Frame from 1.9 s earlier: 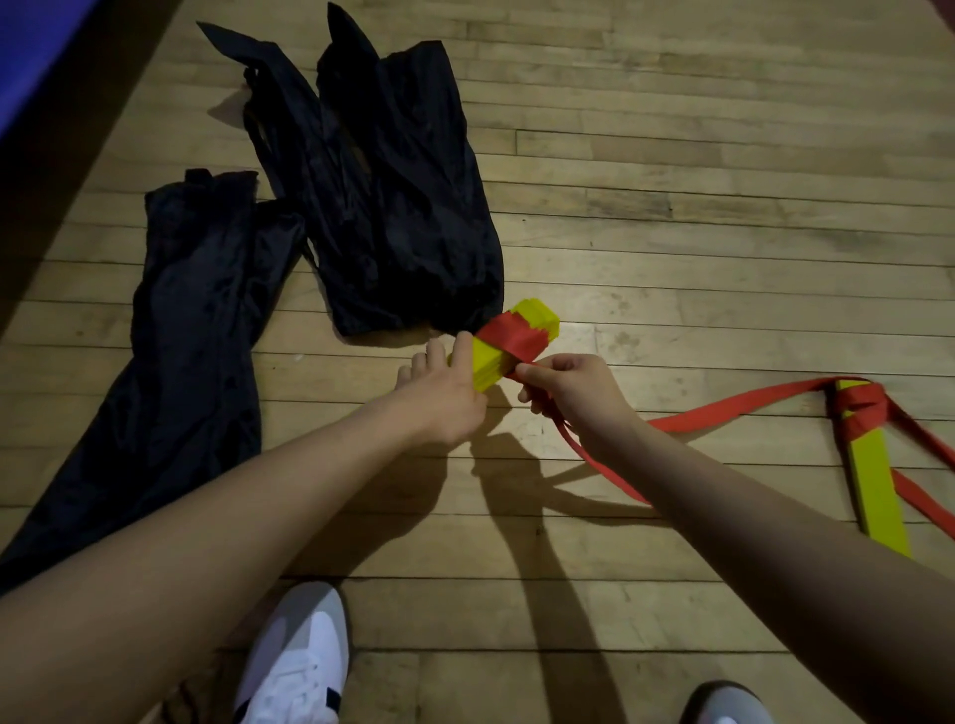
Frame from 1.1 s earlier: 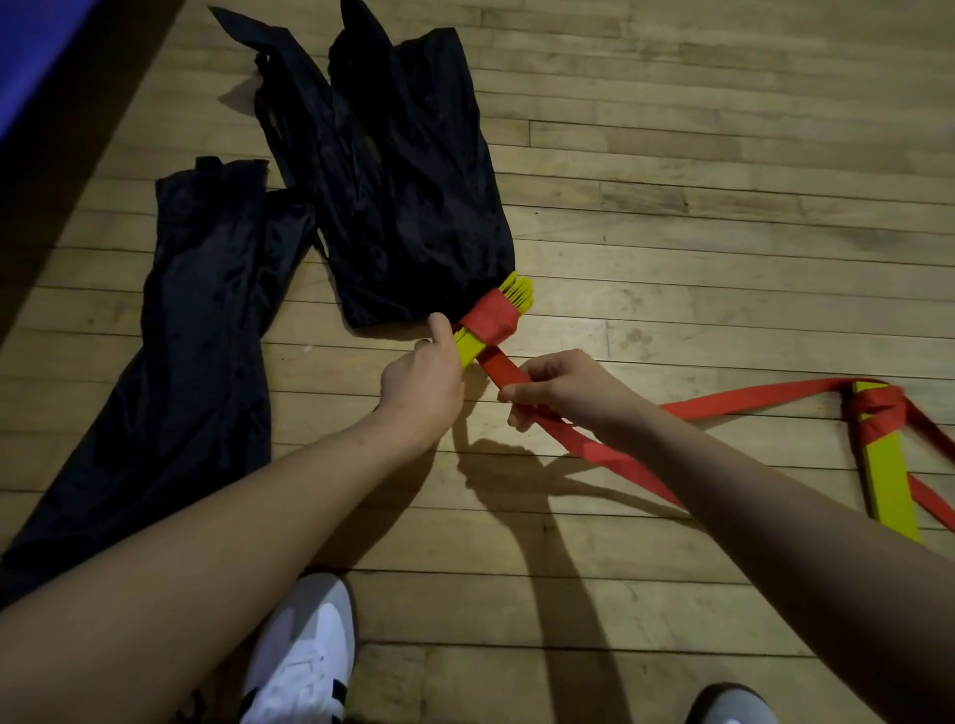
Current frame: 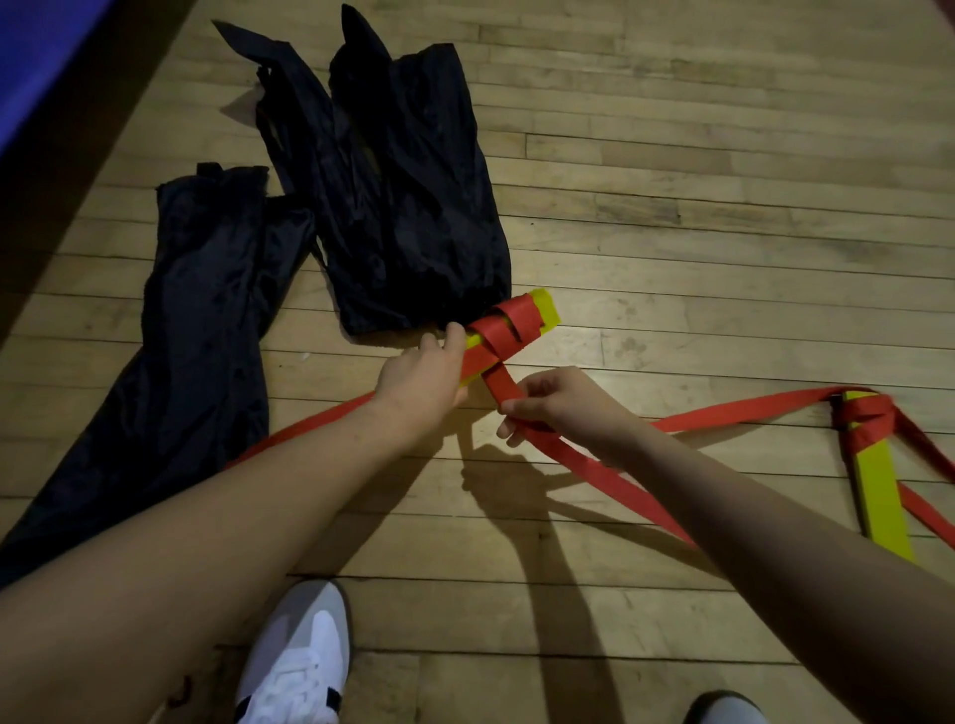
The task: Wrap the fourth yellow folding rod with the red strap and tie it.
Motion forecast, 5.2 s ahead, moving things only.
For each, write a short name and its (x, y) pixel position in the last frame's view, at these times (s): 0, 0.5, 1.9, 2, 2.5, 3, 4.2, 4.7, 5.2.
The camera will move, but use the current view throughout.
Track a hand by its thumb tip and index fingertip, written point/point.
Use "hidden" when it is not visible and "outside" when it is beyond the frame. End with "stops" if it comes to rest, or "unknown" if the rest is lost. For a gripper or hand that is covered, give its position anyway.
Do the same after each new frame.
yellow folding rod: (469, 358) (470, 370) (463, 378) (465, 383) (450, 368) (445, 374) (457, 364) (449, 383) (454, 391)
left hand: (463, 379)/(450, 321) (469, 390)/(456, 340) (472, 389)/(437, 356) (474, 395)/(445, 355) (450, 384)/(424, 335) (442, 390)/(417, 336) (468, 384)/(451, 318) (450, 399)/(427, 364) (459, 405)/(443, 359)
right hand: (506, 406)/(505, 418) (508, 390)/(517, 409) (492, 376)/(492, 403) (498, 382)/(498, 408) (498, 431)/(502, 439) (498, 447)/(492, 436) (489, 408)/(490, 415) (499, 443)/(501, 438) (487, 425)/(491, 428)

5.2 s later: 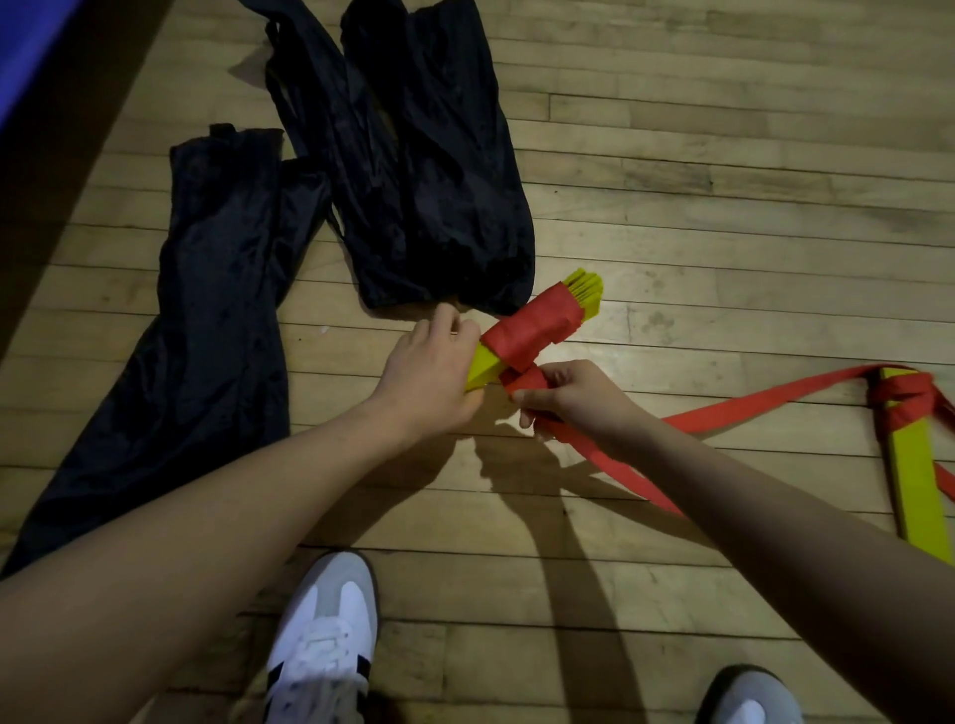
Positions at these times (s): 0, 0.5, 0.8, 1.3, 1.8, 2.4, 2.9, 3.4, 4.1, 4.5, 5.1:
red strap: (582, 445) (588, 451) (593, 456) (587, 443) (577, 445) (591, 446) (566, 452) (578, 446) (581, 443) (578, 438) (562, 440)
left hand: (484, 381)/(468, 333) (476, 373)/(456, 326) (484, 386)/(464, 327) (472, 372)/(449, 326) (468, 390)/(455, 346) (492, 407)/(466, 367) (482, 387)/(463, 355) (478, 394)/(462, 356) (488, 391)/(454, 350) (484, 394)/(470, 356) (479, 382)/(468, 312)
right hand: (513, 401)/(519, 405) (517, 400)/(520, 402) (513, 378)/(527, 400) (500, 379)/(508, 396) (507, 427)/(508, 427) (514, 386)/(520, 404) (501, 386)/(508, 402) (508, 426)/(508, 404) (509, 399)/(504, 406) (517, 385)/(511, 394) (509, 361)/(503, 380)

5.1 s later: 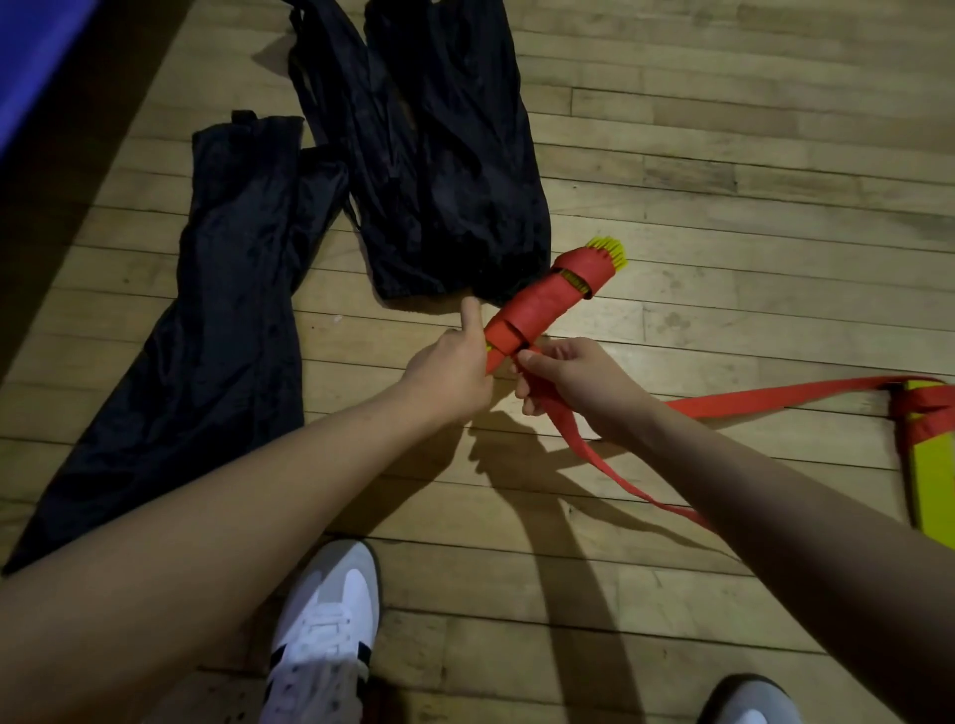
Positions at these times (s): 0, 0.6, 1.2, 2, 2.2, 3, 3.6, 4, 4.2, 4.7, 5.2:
yellow folding rod: (492, 349) (493, 360) (486, 361) (483, 357) (487, 364) (507, 342) (504, 294) (519, 273) (518, 257) (528, 223) (450, 204)
red strap: (571, 437) (562, 451) (554, 443) (555, 443) (578, 447) (585, 444) (591, 374) (596, 352) (606, 329) (617, 321) (532, 328)
small black drawstring pouch: hidden hidden hidden hidden hidden hidden hidden (318, 438) (316, 393) (307, 397) (194, 412)
left hand: (489, 376)/(481, 306) (497, 382)/(471, 331) (477, 377)/(468, 330) (485, 377)/(464, 328) (493, 382)/(477, 329) (500, 366)/(503, 306) (515, 324)/(490, 291) (536, 294)/(513, 261) (536, 279)/(516, 237) (543, 247)/(526, 201) (451, 236)/(452, 128)
right hand: (521, 356)/(514, 374) (528, 386)/(516, 407) (516, 365)/(511, 386) (515, 379)/(509, 400) (522, 388)/(515, 407) (538, 394)/(536, 399) (551, 314)/(535, 334) (552, 299)/(542, 306) (559, 261)/(547, 286) (572, 245)/(558, 277) (488, 235)/(470, 268)

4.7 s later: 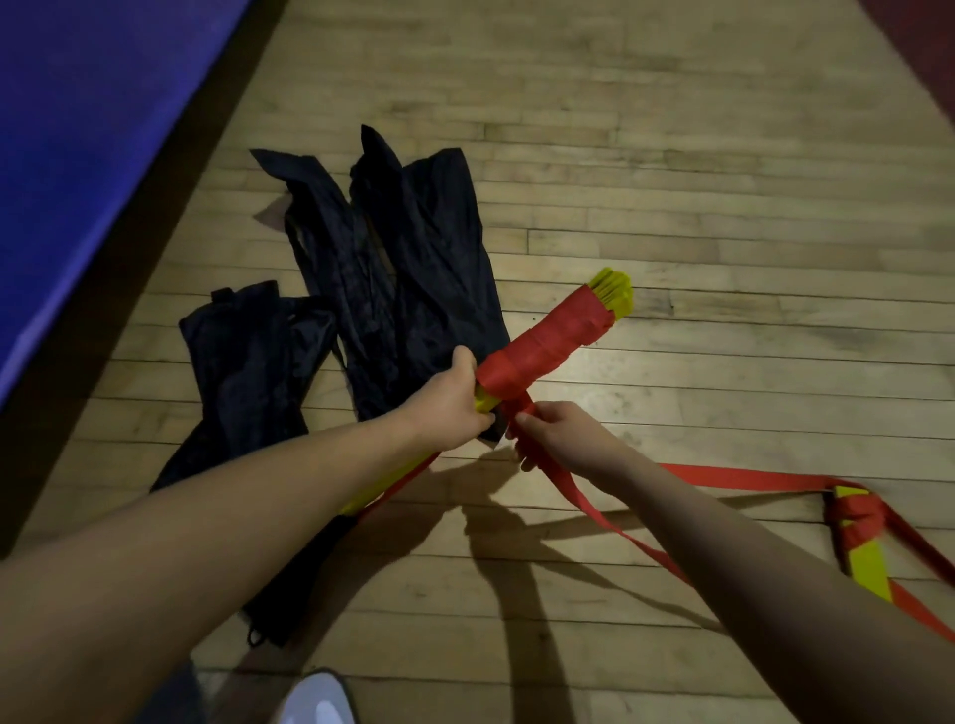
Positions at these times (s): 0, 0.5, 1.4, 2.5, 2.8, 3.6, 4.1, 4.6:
yellow folding rod: (483, 394) (415, 394) (345, 377) (416, 367) (445, 377) (441, 406) (463, 404) (459, 408)
red strap: (561, 478) (485, 505) (424, 468) (495, 477) (500, 486) (530, 519) (519, 531) (522, 498)
small black drawstring pouch: (295, 582) (201, 618) (159, 614) (299, 564) hidden hidden (227, 521) hidden
left hand: (497, 414)/(481, 375) (417, 419)/(415, 335) (371, 404)/(355, 367) (431, 385)/(405, 351) (450, 409)/(432, 367) (443, 436)/(425, 395) (448, 416)/(447, 378) (459, 428)/(449, 400)
right hand: (520, 413)/(511, 437) (445, 428)/(433, 451) (369, 383)/(360, 393) (441, 370)/(442, 398) (460, 367)/(467, 405) (486, 413)/(484, 436) (485, 407)/(480, 439) (484, 391)/(487, 422)

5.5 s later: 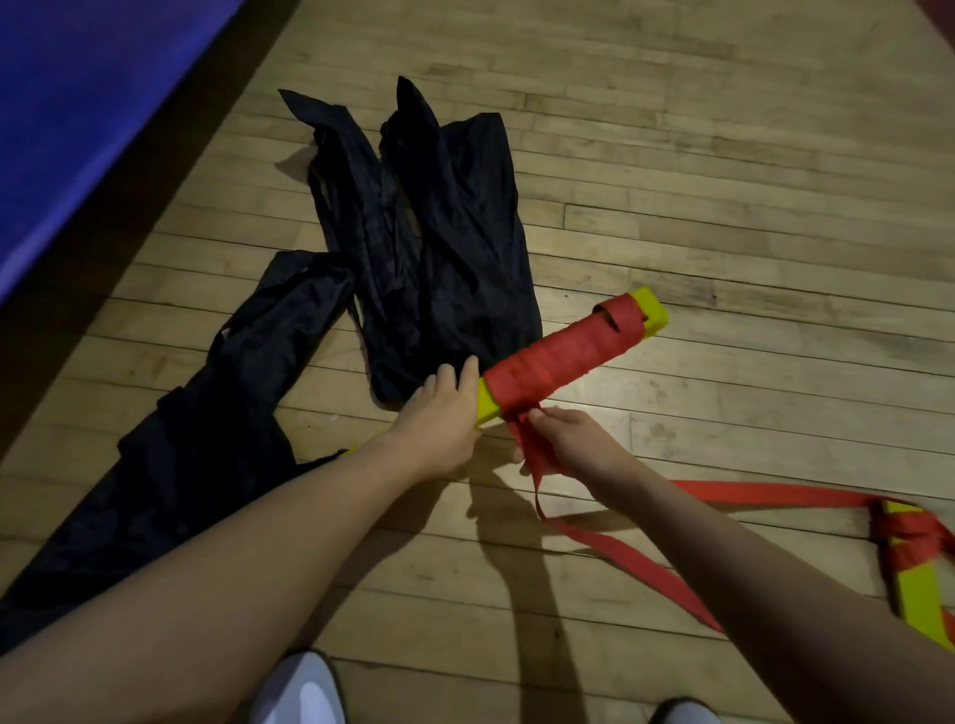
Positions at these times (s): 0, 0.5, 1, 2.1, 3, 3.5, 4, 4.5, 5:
yellow folding rod: (486, 399) (506, 417) (487, 407) (466, 394) (469, 378) (471, 411) (471, 389) (489, 394) (484, 386)
red strap: (539, 500) (549, 514) (559, 513) (573, 496) (589, 492) (557, 503) (553, 507) (568, 505) (571, 502)
small black drawstring pouch: hidden hidden hidden hidden hidden (333, 578) (357, 617) (347, 593) (331, 531)
left hand: (480, 423)/(473, 351) (519, 436)/(492, 389) (496, 418)/(481, 383) (479, 421)/(450, 354) (474, 399)/(441, 363) (489, 433)/(467, 402) (476, 405)/(456, 359) (506, 416)/(473, 382) (492, 411)/(468, 379)
right hand: (528, 411)/(512, 434) (533, 423)/(525, 441) (531, 453)/(534, 433) (514, 424)/(515, 406) (495, 384)/(505, 415) (514, 405)/(507, 433) (504, 421)/(496, 443) (532, 401)/(520, 427) (521, 407)/(510, 425)

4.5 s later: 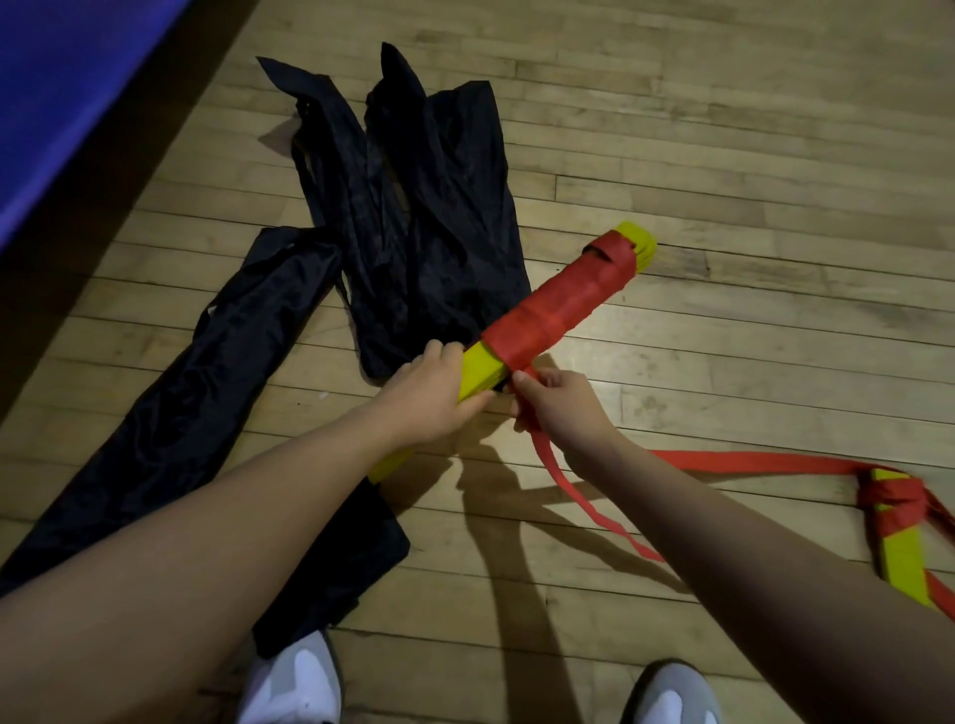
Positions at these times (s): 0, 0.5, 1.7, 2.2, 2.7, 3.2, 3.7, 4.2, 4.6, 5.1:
yellow folding rod: (477, 367) (471, 359) (459, 363) (477, 399) (483, 387) (494, 400) (512, 413) (536, 442) (520, 440) (515, 446)
red strap: (557, 475) (558, 472) (530, 495) (555, 502) (558, 480) (549, 512) (574, 515) (596, 524) (557, 544) (557, 544)
small black drawstring pouch: (337, 564) (319, 503) (273, 446) (288, 482) (274, 456) (355, 609) (298, 458) (327, 460) (323, 451) (342, 472)
left hand: (494, 388)/(462, 356) (480, 384)/(455, 351) (457, 382)/(437, 335) (474, 425)/(460, 380) (492, 414)/(467, 368) (488, 421)/(476, 378) (499, 436)/(496, 381) (538, 462)/(520, 417) (524, 455)/(505, 403) (359, 497)/(344, 424)
right hand: (520, 373)/(508, 399) (509, 378)/(497, 397) (482, 419)/(477, 436) (515, 411)/(511, 432) (512, 393)/(511, 423) (515, 439)/(513, 454) (538, 445)/(538, 453) (562, 452)/(571, 475) (544, 411)/(551, 400) (395, 468)/(393, 437)

